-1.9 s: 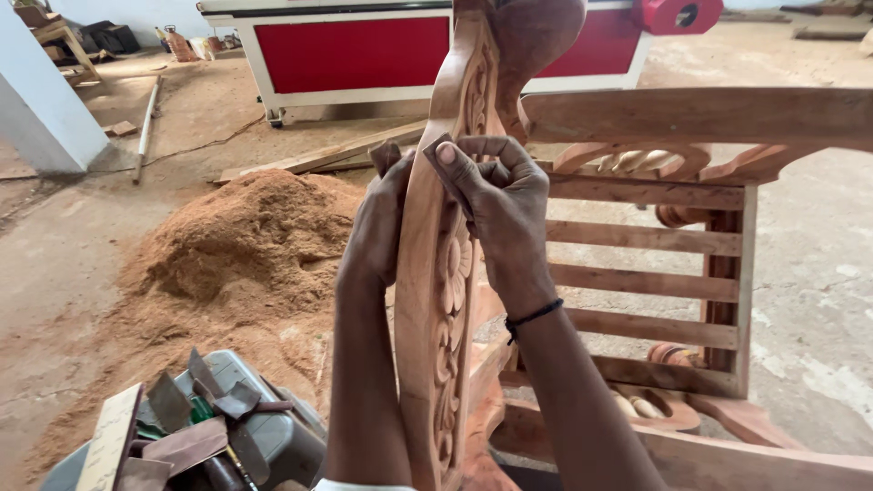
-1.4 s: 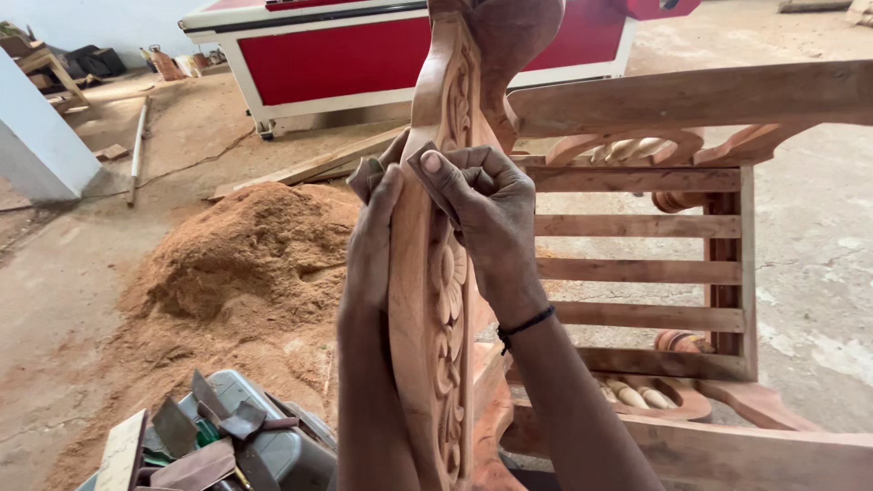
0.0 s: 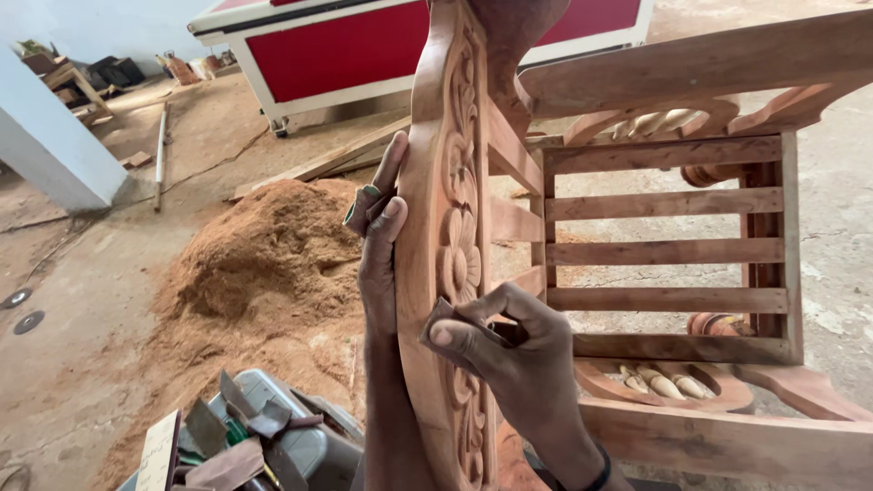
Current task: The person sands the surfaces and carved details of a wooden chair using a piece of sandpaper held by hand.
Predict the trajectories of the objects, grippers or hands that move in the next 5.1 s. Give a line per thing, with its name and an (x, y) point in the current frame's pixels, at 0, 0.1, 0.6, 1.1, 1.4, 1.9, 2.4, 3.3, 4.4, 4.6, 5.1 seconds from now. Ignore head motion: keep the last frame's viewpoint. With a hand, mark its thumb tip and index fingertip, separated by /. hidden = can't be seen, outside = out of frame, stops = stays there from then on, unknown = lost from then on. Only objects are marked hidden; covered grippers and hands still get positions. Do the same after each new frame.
small brown sandpaper piece: (438, 319) (433, 287) (417, 253) (419, 289) (417, 307) (412, 122) (399, 193) (436, 115) (429, 214) (424, 164) (427, 163)
folded green-backed sandpaper: (362, 210) (363, 208) (356, 203) (355, 206) (352, 193) (346, 196) (350, 214) (359, 225) (365, 219) stops
left hand: (392, 189)/(393, 138) (411, 190)/(396, 129) (396, 205)/(402, 161) (413, 225)/(408, 207) (393, 208)/(398, 204) (378, 194)/(389, 137) (379, 199)/(383, 147) (399, 211)/(397, 160) (396, 209)/(402, 157) stops
right hand: (449, 318)/(458, 321) (444, 284)/(450, 288) (418, 246)/(431, 252) (427, 288)/(444, 288) (429, 297)/(445, 307) (429, 143)/(437, 163) (435, 130)/(445, 145) (449, 125)/(467, 152) (432, 210)/(464, 223) (436, 170)/(472, 185) (438, 164)/(464, 177)

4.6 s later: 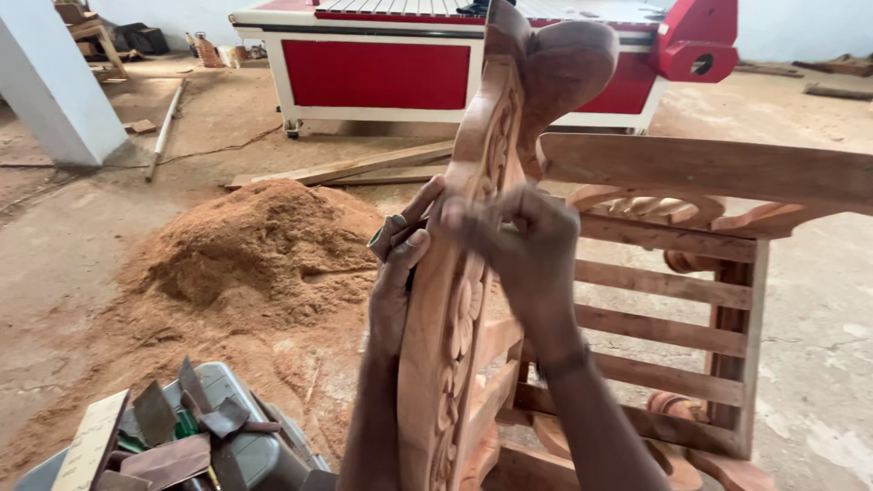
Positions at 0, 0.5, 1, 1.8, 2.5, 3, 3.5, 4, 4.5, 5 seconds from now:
small brown sandpaper piece: (447, 209) (452, 208) (451, 183) (427, 282) (451, 177) (448, 222) (463, 195) (460, 183) (459, 193) (474, 187)
folded green-backed sandpaper: (386, 237) (385, 238) (380, 239) (380, 244) (381, 241) (385, 244) (386, 248) (386, 252) (426, 266) (448, 282)
left hand: (418, 238)/(430, 196) (416, 242)/(432, 199) (414, 244)/(426, 198) (414, 242)/(428, 189) (416, 244)/(431, 190) (416, 248)/(428, 192) (418, 250)/(428, 196) (413, 250)/(430, 206) (432, 254)/(448, 250) (441, 269)/(416, 240)
right hand: (456, 216)/(485, 236) (462, 211)/(481, 227) (468, 189)/(483, 212) (436, 273)/(462, 275) (472, 177)/(504, 195) (458, 199)/(489, 208) (467, 185)/(498, 202) (477, 187)/(487, 186) (495, 252)/(462, 175) (504, 248)/(481, 178)

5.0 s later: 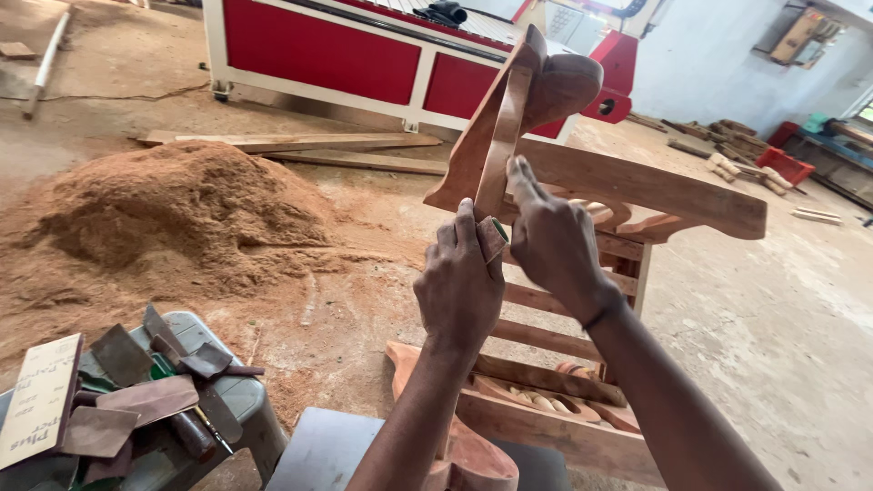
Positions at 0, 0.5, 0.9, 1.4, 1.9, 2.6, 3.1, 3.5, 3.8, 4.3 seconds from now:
small brown sandpaper piece: (513, 169) (500, 177) (511, 163) (507, 172) (516, 166) (517, 204) (522, 169) (516, 137) (516, 100) (521, 107)
folded green-backed sandpaper: (491, 239) (492, 242) (479, 244) (455, 255) (466, 257) (469, 252) (467, 261) (468, 259) (467, 255) (468, 263)
left hand: (492, 226)/(464, 204) (489, 252)/(464, 207) (489, 267)/(468, 224) (489, 279)/(473, 237) (490, 291)/(468, 238) (494, 285)/(471, 236) (487, 286)/(470, 223) (486, 287)/(468, 211) (485, 285)/(465, 204) (483, 294)/(465, 215)
right hand: (530, 218)/(518, 163) (487, 212)/(501, 167) (524, 196)/(510, 165) (522, 197)/(511, 168) (529, 194)/(515, 168) (535, 231)/(527, 228) (523, 202)/(525, 160) (525, 153)/(515, 127) (526, 124)/(514, 104) (531, 130)/(520, 103)

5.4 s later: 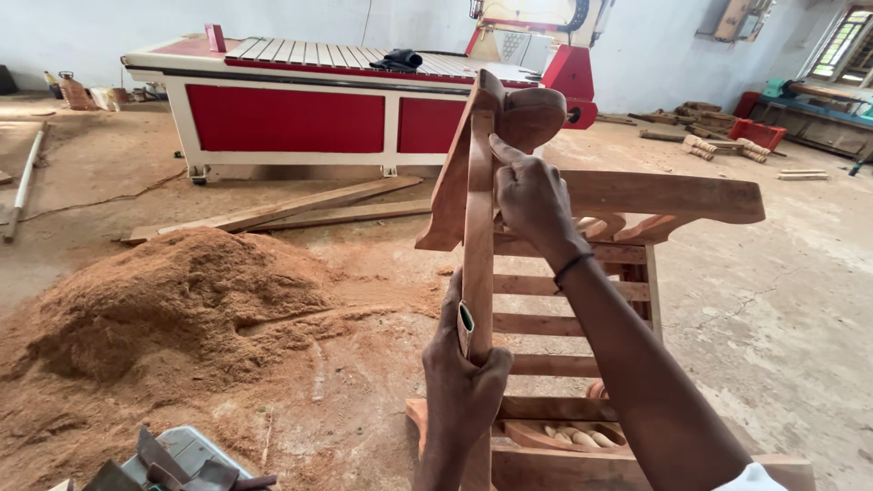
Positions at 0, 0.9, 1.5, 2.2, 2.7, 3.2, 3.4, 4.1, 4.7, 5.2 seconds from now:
folded green-backed sandpaper: (465, 327) (445, 339) (439, 334) (440, 336) (441, 336) (441, 334) (443, 338) (440, 337) (396, 325) (247, 300)
left hand: (490, 357)/(455, 266) (476, 364)/(442, 279) (474, 367)/(441, 279) (475, 366)/(439, 276) (471, 361)/(439, 272) (471, 366)/(440, 279) (471, 364)/(439, 276) (470, 363)/(438, 276) (409, 312)/(423, 283) (256, 283)/(257, 264)
right hand: (514, 176)/(501, 148) (492, 158)/(474, 141) (498, 157)/(479, 136) (493, 167)/(480, 148) (496, 156)/(473, 144) (495, 156)/(474, 134) (494, 163)/(480, 136) (493, 160)/(474, 155) (490, 164)/(467, 146) (490, 163)/(468, 144)

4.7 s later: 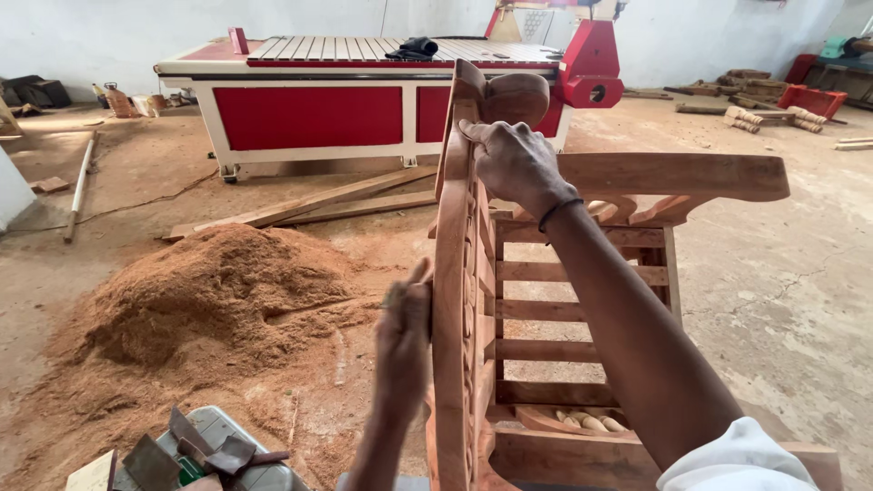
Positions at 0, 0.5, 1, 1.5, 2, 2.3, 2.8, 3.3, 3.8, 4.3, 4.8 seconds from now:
folded green-backed sandpaper: (396, 306) (255, 285) (453, 227) (447, 222) (450, 222) (453, 228) (445, 228) (443, 232) (442, 228) (445, 241) (444, 228)
left hand: (406, 293)/(422, 265) (261, 268)/(264, 252) (458, 225)/(443, 215) (467, 257)/(441, 210) (467, 256)/(439, 209) (463, 260)/(435, 209) (462, 261)/(443, 211) (458, 257)/(438, 206) (459, 265)/(443, 210) stops

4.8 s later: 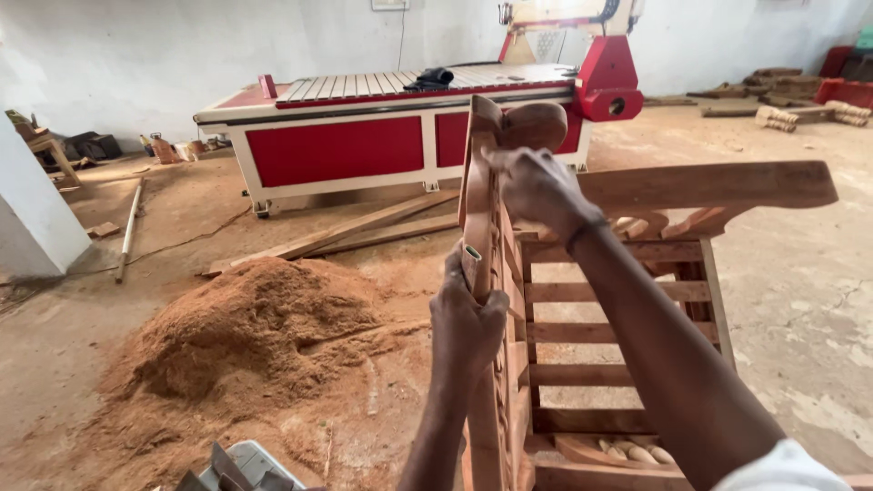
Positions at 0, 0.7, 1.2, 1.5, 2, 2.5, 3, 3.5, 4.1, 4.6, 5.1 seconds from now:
folded green-backed sandpaper: (471, 265) (471, 269) (474, 266) (479, 273) (477, 264) (486, 270) (481, 260) (487, 263) (488, 260) (495, 255) (504, 271)
left hand: (493, 300)/(470, 249) (487, 303)/(464, 255) (490, 298)/(475, 259) (496, 289)/(477, 236) (496, 300)/(474, 252) (497, 289)/(478, 234) (498, 291)/(467, 235) (499, 293)/(459, 234) (495, 296)/(460, 240) (492, 267)/(459, 236) (510, 301)/(455, 243)
right hand: (522, 187)/(490, 168) (511, 185)/(490, 172) (510, 176)/(487, 157) (512, 195)/(489, 167) (511, 196)/(488, 178) (520, 203)/(488, 174) (522, 202)/(501, 177) (514, 210)/(483, 176) (503, 206)/(488, 175) (515, 226)/(507, 188) (518, 230)/(499, 180)

